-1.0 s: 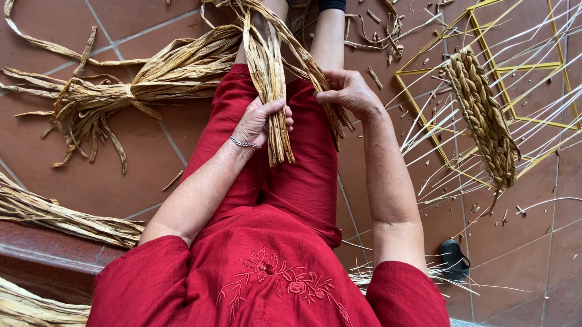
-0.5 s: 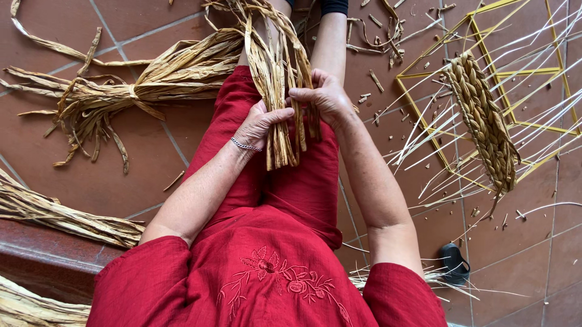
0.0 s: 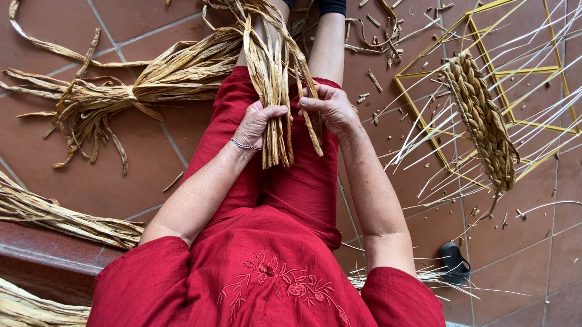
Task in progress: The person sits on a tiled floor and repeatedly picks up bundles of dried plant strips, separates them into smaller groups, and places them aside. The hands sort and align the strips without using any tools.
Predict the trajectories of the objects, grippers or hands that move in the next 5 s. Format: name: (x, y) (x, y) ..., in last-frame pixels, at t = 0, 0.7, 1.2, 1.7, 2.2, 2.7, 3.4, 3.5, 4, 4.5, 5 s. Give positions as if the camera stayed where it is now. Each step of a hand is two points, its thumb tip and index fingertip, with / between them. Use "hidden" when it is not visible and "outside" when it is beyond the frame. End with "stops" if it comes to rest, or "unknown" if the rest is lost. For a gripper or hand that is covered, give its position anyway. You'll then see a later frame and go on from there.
thick bunch of pale dried strips: (269, 84) (261, 75) (128, 81) (54, 206) (1, 296) (40, 293) hidden hidden hidden hidden hidden
thin bunch of brown dried strips: (298, 64) (289, 47) (288, 2) outside (142, 11) (130, 46) (90, 137) (98, 142) (112, 145) (108, 139) (79, 144)
left hand: (283, 108)/(286, 100) (273, 95)/(279, 91) (139, 100)/(139, 100) unknown
right hand: (303, 97)/(303, 91) (304, 78)/(310, 67) (348, 29)/(349, 30) outside outside/(142, 11) (123, 35)/(120, 44) (102, 145)/(105, 147) (107, 151)/(107, 154) (120, 149)/(114, 142) (126, 164)/(120, 153) (111, 167)/(107, 153)

